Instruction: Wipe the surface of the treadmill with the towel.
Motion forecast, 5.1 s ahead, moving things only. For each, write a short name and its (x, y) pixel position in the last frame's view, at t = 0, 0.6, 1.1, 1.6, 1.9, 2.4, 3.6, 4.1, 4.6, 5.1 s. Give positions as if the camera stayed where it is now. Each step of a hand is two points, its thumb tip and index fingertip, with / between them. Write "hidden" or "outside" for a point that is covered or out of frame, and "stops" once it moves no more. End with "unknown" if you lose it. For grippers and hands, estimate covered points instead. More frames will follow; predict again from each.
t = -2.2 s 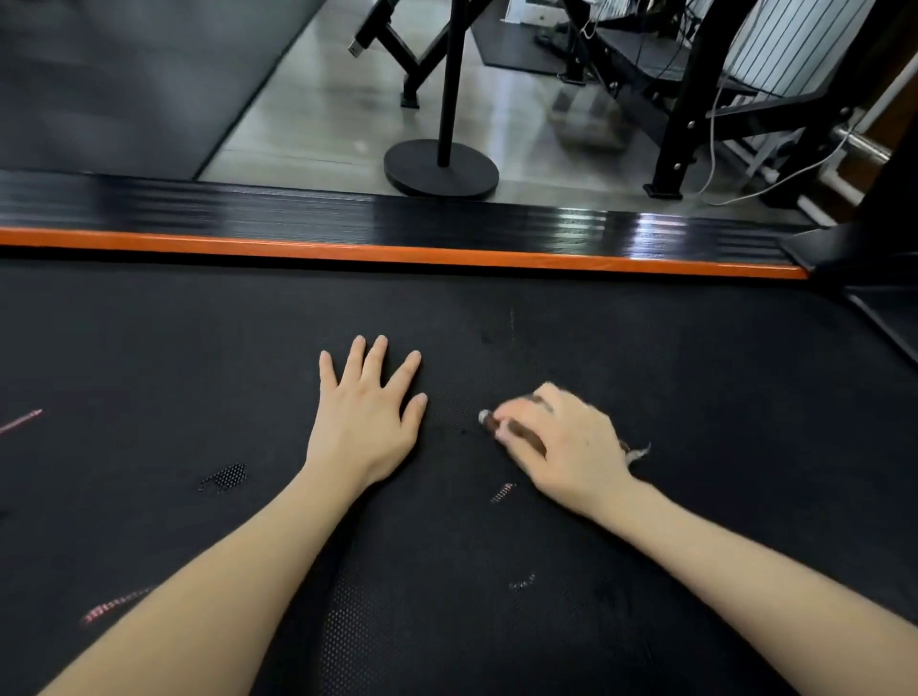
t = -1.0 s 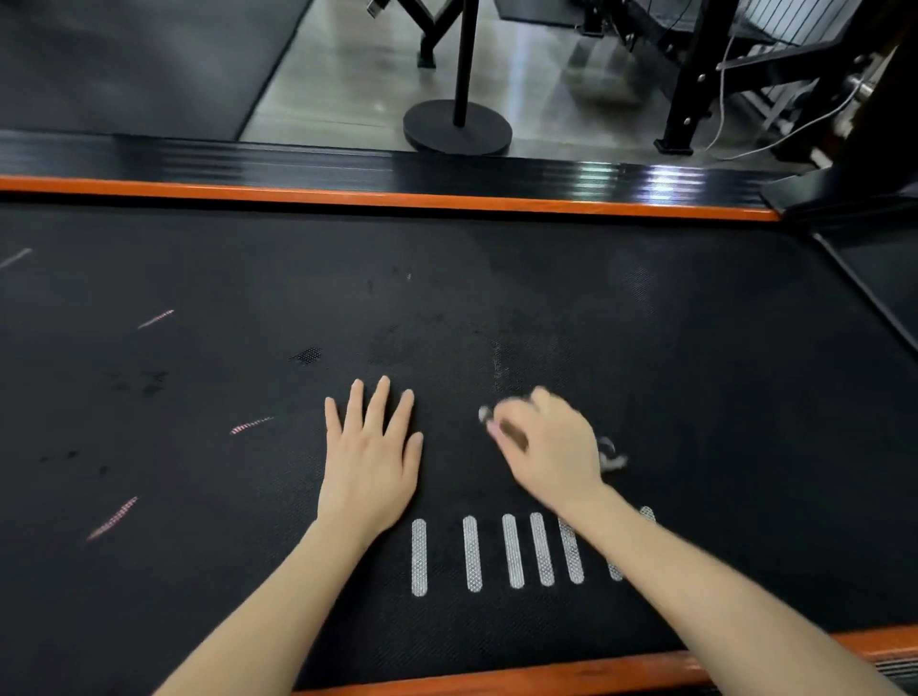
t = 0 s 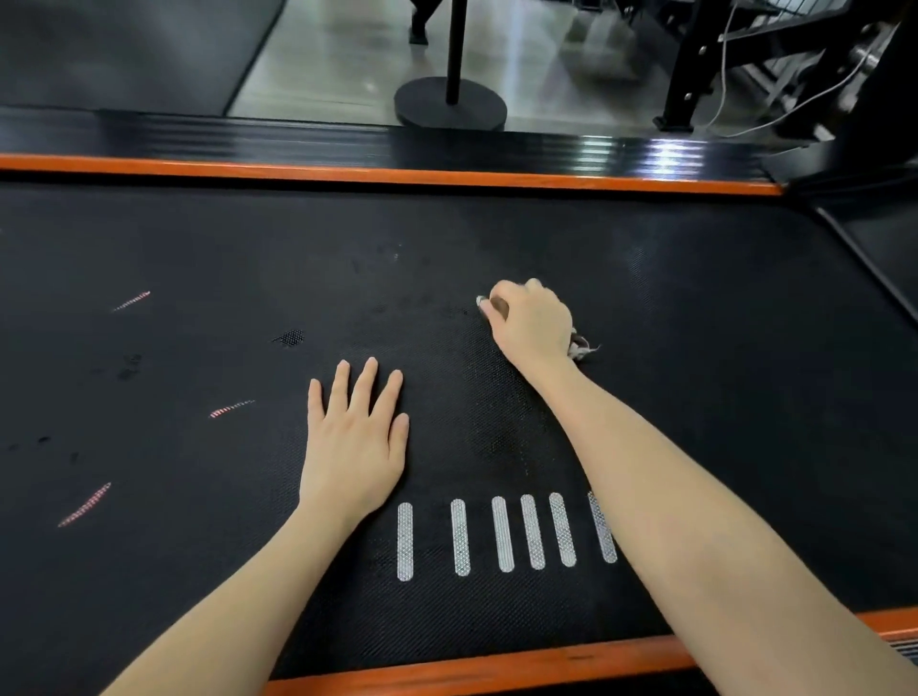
brown towel with light gray trim: (506, 311) (638, 446) (709, 552) (477, 526) (469, 363) (456, 285) (415, 294) (428, 319) (499, 239) (425, 206)
left hand: (400, 410)/(389, 378) (396, 410)/(389, 372) (395, 413)/(388, 374) (365, 399)/(365, 366) (340, 340)/(328, 305) (337, 289)/(324, 256) (336, 287)/(326, 265) (335, 285)/(324, 259) (335, 287)/(324, 267) (336, 292)/(325, 278)
right hand: (483, 296)/(498, 307) (607, 426)/(613, 433) (664, 530)/(669, 522) (449, 538)/(448, 527) (447, 363)/(457, 358) (419, 290)/(440, 282) (385, 289)/(400, 296) (392, 315)/(404, 320) (474, 254)/(488, 228) (405, 194)/(421, 187)

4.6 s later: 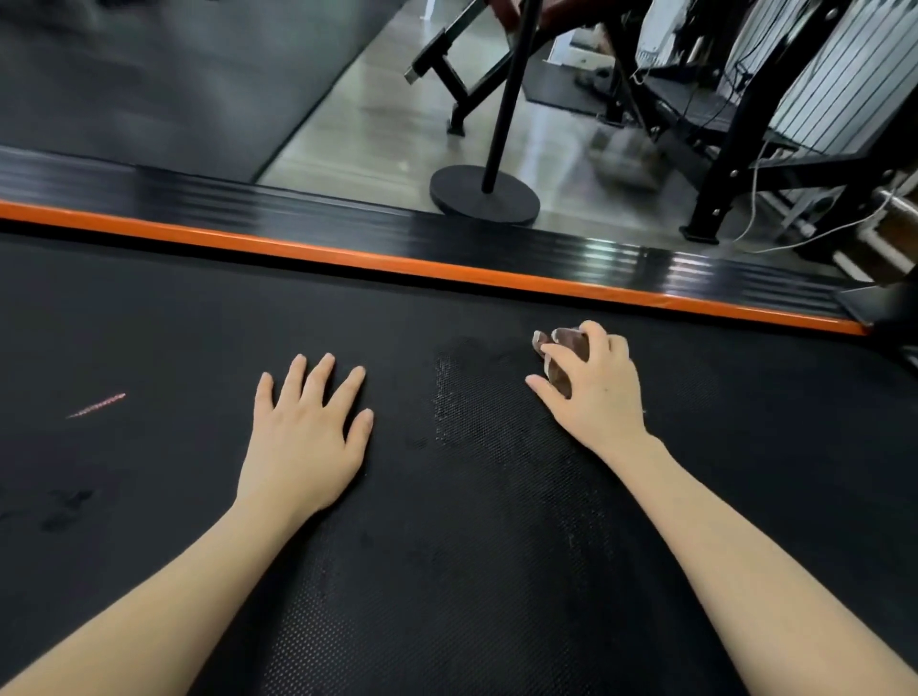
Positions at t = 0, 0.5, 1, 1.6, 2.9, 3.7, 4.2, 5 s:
brown towel with light gray trim: (567, 359) (478, 308) (455, 419) (458, 461) (669, 688) (501, 654) outside (377, 629)
left hand: (367, 407)/(353, 372) (367, 410)/(351, 384) (367, 410)/(354, 374) (364, 404)/(355, 362) outside/(371, 613) outside/(373, 613) outside/(231, 642) (84, 571)/(151, 509)
right hand: (535, 373)/(552, 343) (457, 294)/(474, 286) (414, 447)/(419, 407) (426, 457)/(428, 440) outside/(641, 661) (476, 671)/(471, 633) outside (349, 604)/(378, 587)

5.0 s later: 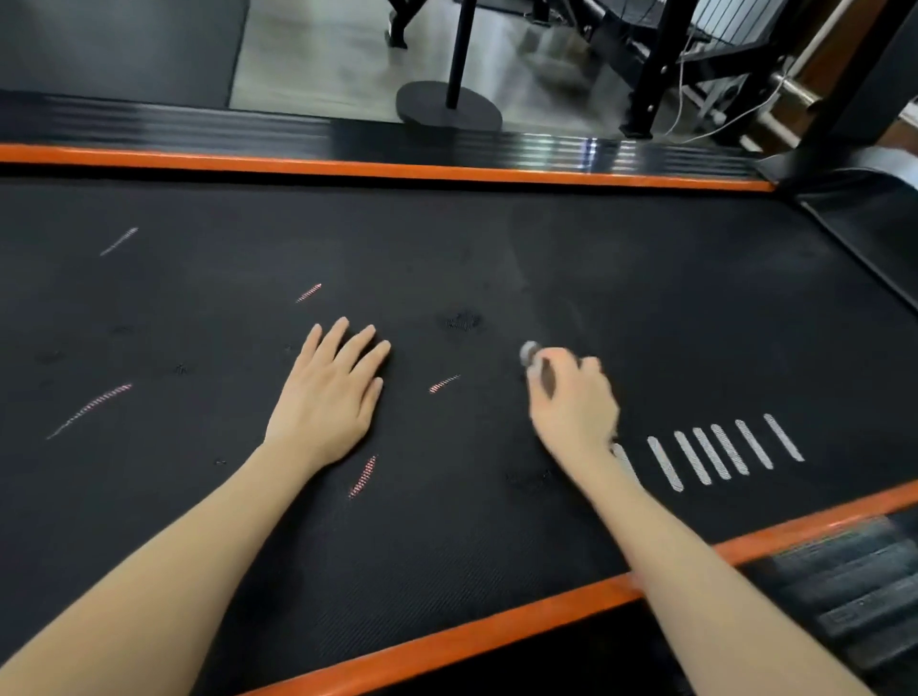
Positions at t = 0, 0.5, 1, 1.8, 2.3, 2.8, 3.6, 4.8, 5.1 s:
brown towel with light gray trim: (551, 379) (453, 400) (454, 409) (456, 415) (461, 433) (517, 455) (546, 311) (481, 236) (495, 227)
left hand: (377, 378)/(376, 354) (373, 372)/(379, 349) (376, 374)/(380, 347) (373, 373)/(381, 347) (371, 375)/(379, 349) (374, 374)/(379, 347) (416, 292)/(411, 267) (391, 286)/(377, 273) (387, 287)/(375, 273)
right hand: (534, 368)/(540, 363) (436, 393)/(441, 391) (410, 418)/(437, 402) (418, 427)/(424, 413) (423, 447)/(436, 442) (484, 448)/(493, 452) (523, 291)/(529, 296) (448, 212)/(453, 220) (472, 212)/(477, 211)

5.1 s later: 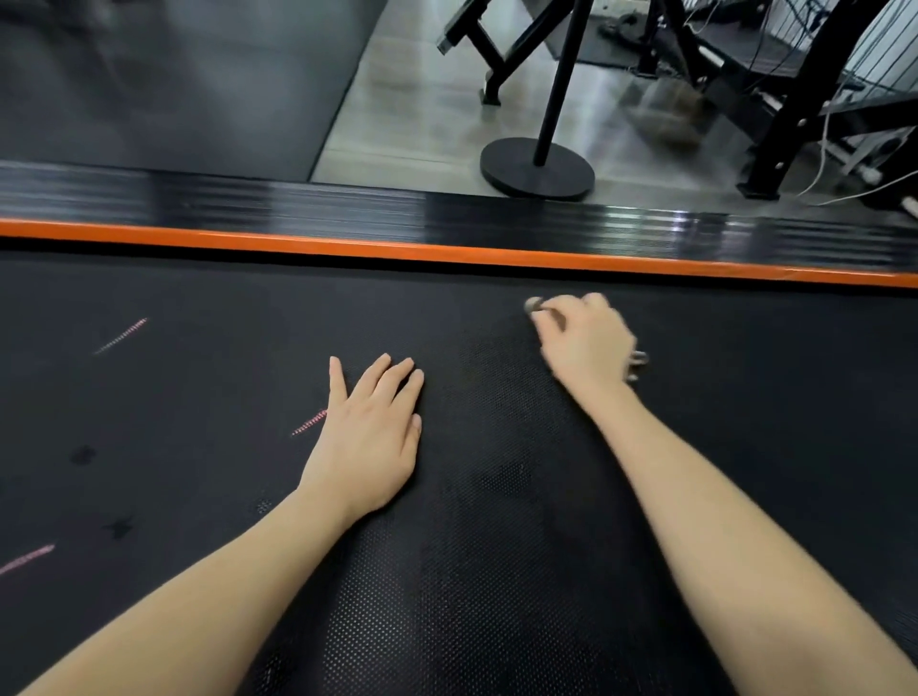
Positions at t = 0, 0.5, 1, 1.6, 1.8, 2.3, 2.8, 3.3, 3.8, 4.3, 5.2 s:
brown towel with light gray trim: (571, 330) (529, 288) (475, 365) (500, 572) (549, 645) outside outside outside outside outside (347, 601)
left hand: (414, 412)/(406, 383) (416, 413)/(409, 384) (414, 415)/(408, 387) (415, 406)/(415, 361) (415, 407)/(413, 366) (199, 634)/(226, 553) outside/(167, 650) outside/(169, 640) outside/(170, 643) outside/(168, 646) outside/(174, 641)
right hand: (542, 310)/(549, 306) (490, 267)/(522, 262) (432, 361)/(450, 348) (458, 562)/(471, 542) (507, 634)/(515, 604) outside outside outside outside (407, 619)/(389, 606) (305, 637)/(316, 580)

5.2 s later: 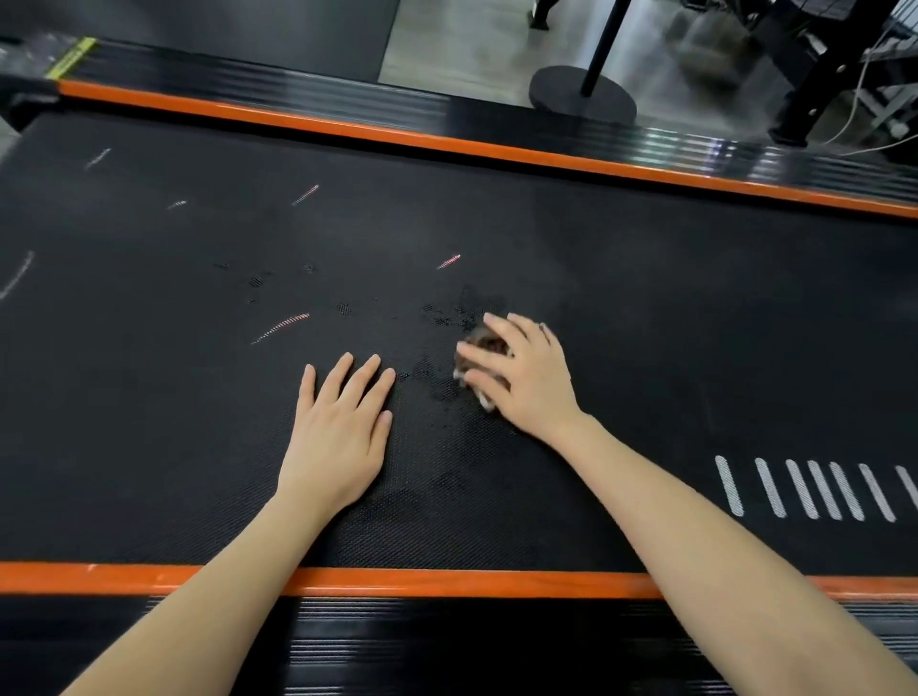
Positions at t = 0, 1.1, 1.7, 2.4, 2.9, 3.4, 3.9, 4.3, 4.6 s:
brown towel with light gray trim: (489, 359) (573, 276) (517, 281) (456, 252) (526, 247) (460, 269) (462, 286) (447, 276) (538, 194)
left hand: (387, 408)/(384, 376) (401, 268)/(391, 236) (405, 266)/(396, 242) (396, 269)/(396, 238) (398, 269)/(396, 238) (395, 267)/(388, 235) (394, 267)/(392, 232) (393, 268)/(385, 230) (395, 264)/(385, 243)
right hand: (470, 370)/(464, 353) (563, 273)/(560, 256) (512, 283)/(501, 268) (433, 260)/(430, 248) (507, 250)/(507, 234) (440, 284)/(433, 275) (452, 302)/(444, 294) (437, 297)/(428, 290) (512, 185)/(515, 186)

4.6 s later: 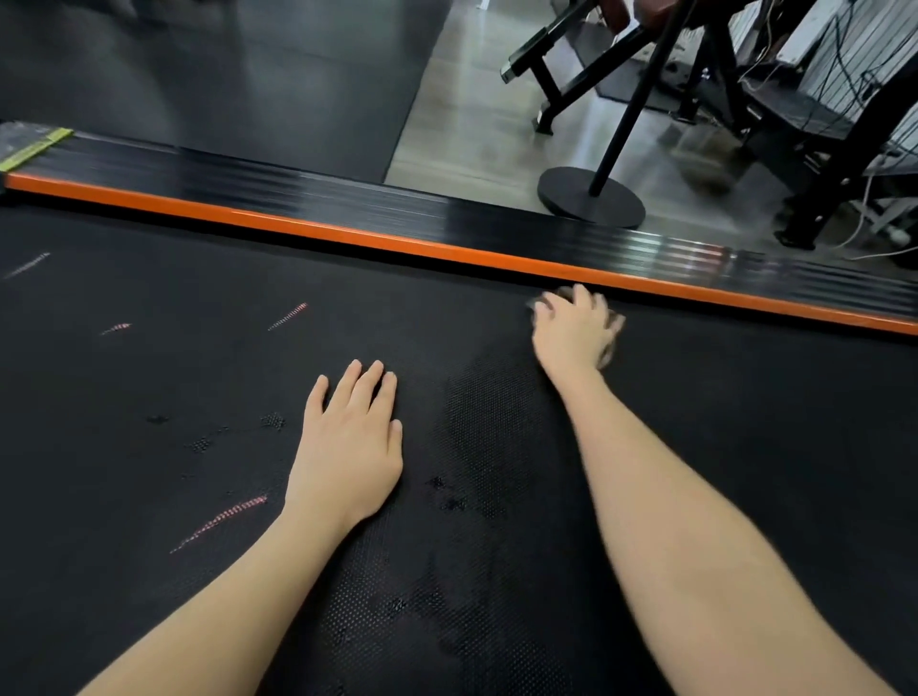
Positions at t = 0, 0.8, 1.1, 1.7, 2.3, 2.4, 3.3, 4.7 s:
brown towel with light gray trim: (571, 313) (499, 340) (480, 641) outside outside outside outside (358, 448)
left hand: (397, 415)/(385, 376) (393, 410)/(388, 366) (391, 414)/(386, 368) (153, 636)/(174, 530) (172, 690)/(192, 583) (169, 688)/(189, 590) (175, 679)/(195, 578) (159, 462)/(183, 401)
right hand: (541, 303)/(542, 301) (482, 354)/(474, 337) outside/(437, 664) outside outside outside outside (315, 456)/(329, 425)

